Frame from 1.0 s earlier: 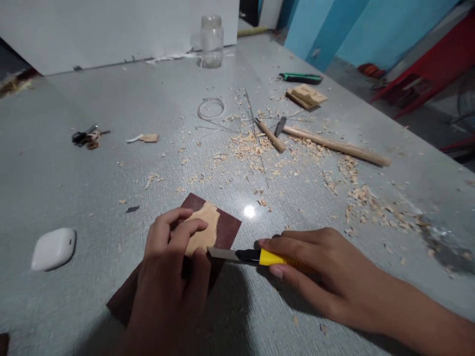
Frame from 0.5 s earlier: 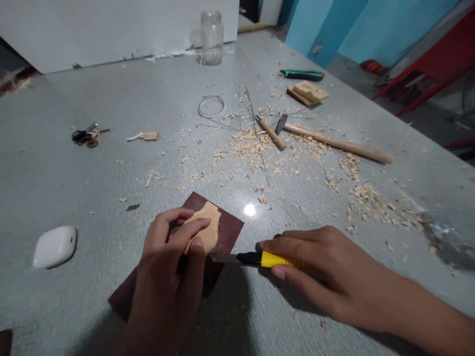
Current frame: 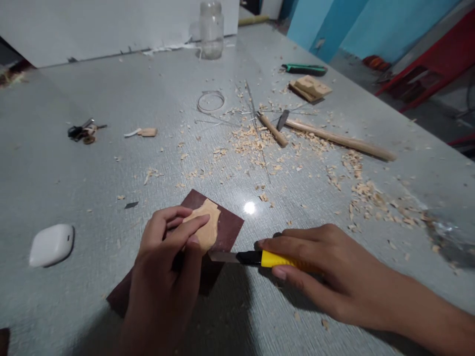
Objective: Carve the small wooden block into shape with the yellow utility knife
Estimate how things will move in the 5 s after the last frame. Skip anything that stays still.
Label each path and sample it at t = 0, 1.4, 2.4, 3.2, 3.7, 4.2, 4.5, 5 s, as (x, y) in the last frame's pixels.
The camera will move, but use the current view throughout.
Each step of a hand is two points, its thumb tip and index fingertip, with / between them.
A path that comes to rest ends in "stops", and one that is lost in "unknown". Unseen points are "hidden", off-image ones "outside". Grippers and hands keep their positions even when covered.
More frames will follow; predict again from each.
small carved wooden block: (203, 226) (206, 230) (208, 238) (208, 255) (211, 270) (201, 244) (207, 244) (214, 249)
yellow utility knife: (270, 259) (273, 270) (281, 253) (289, 211) (299, 250) (283, 238) (276, 260) (272, 273)
dark red sandpaper sheet: (175, 257) (175, 257) (175, 257) (175, 257) (183, 260) (160, 251) stops
left hand: (194, 233)/(209, 218) (196, 233)/(210, 221) (202, 238)/(217, 218) (203, 251)/(204, 243) (201, 266)/(213, 242) (201, 240)/(194, 216) (211, 241)/(203, 220) (211, 249)/(205, 269)
right hand: (274, 267)/(257, 257) (274, 278)/(290, 301) (283, 257)/(271, 258) (290, 220)/(274, 205) (299, 250)/(270, 220) (287, 253)/(267, 222) (284, 281)/(258, 244) (287, 295)/(255, 261)

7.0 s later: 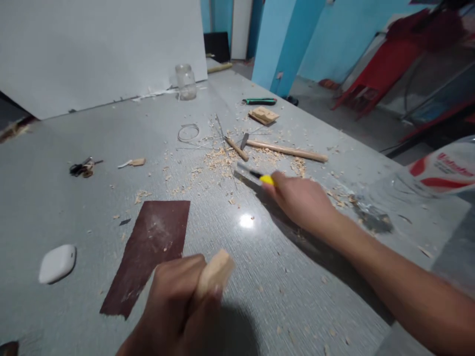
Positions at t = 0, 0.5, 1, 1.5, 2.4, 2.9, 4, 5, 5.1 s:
small carved wooden block: hidden (191, 247) (197, 250) (198, 261) (214, 266) (197, 252) (201, 255) (182, 243) (179, 242)
yellow utility knife: (268, 181) (243, 220) (242, 254) (243, 247) (272, 181) (241, 247) (239, 231) (247, 211) (247, 213)
right hand: (251, 199)/(263, 203) (236, 225)/(245, 226) (231, 266)/(242, 265) (226, 256)/(243, 253) (255, 191)/(266, 200) (229, 254)/(246, 258) (233, 222)/(251, 232) (236, 220)/(244, 216) (237, 222)/(242, 208)

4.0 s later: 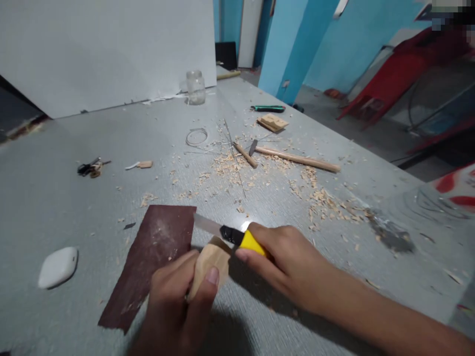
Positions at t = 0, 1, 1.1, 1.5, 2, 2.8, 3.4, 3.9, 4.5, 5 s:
small carved wooden block: (210, 268) (190, 254) (187, 252) (69, 281) hidden hidden hidden hidden outside outside
yellow utility knife: (251, 243) (258, 222) (258, 223) outside hidden hidden outside (301, 233) outside outside
left hand: (213, 266)/(208, 297) (183, 247)/(179, 283) (178, 247)/(178, 279) (45, 268)/(73, 309) unknown
right hand: (245, 234)/(262, 245) (246, 230)/(253, 226) (248, 232)/(252, 217) outside unknown

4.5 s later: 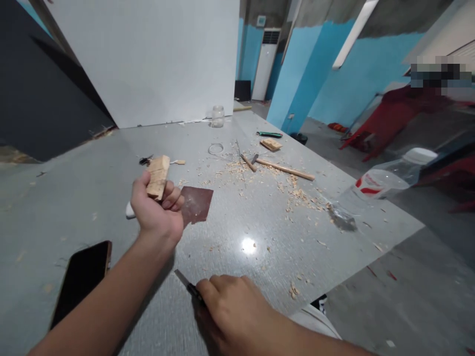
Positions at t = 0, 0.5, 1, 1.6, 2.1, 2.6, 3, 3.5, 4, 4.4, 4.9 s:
small carved wooden block: (158, 176) (158, 175) (160, 176) (163, 178) (160, 177) (167, 181) (167, 180) (167, 180) (168, 180) (168, 179) (144, 167)
yellow utility knife: (200, 298) (214, 286) (205, 302) (249, 260) (232, 285) (265, 267) (279, 271) (273, 265) (265, 272) (272, 270) (204, 295)
left hand: (152, 172)/(157, 188) (152, 173)/(157, 187) (155, 173)/(159, 187) (159, 173)/(162, 187) (155, 172)/(158, 186) (164, 178)/(167, 192) (163, 176)/(165, 192) (163, 176)/(166, 190) (164, 177)/(166, 191) (163, 177)/(165, 190) (140, 166)/(142, 184)
right hand: (207, 318)/(201, 303) (213, 297)/(210, 293) (205, 310)/(203, 304) (244, 263)/(237, 258) (233, 265)/(222, 264) (241, 248)/(253, 244) (264, 246)/(266, 246) (271, 251)/(262, 237) (258, 261)/(256, 253) (269, 277)/(259, 268) (207, 310)/(206, 309)

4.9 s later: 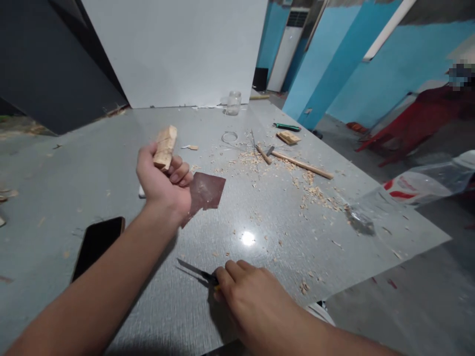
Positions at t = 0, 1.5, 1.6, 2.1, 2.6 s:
yellow utility knife: (215, 281) (295, 294) (294, 290) (302, 196) (289, 230)
left hand: (161, 144)/(163, 163) (165, 145)/(164, 166) (165, 147)/(163, 168) (166, 150)/(161, 166) (165, 153)/(162, 164)
right hand: (218, 295)/(216, 293) (297, 299)/(284, 288) (296, 290)/(286, 281) (306, 199)/(298, 195) (291, 234)/(283, 227)

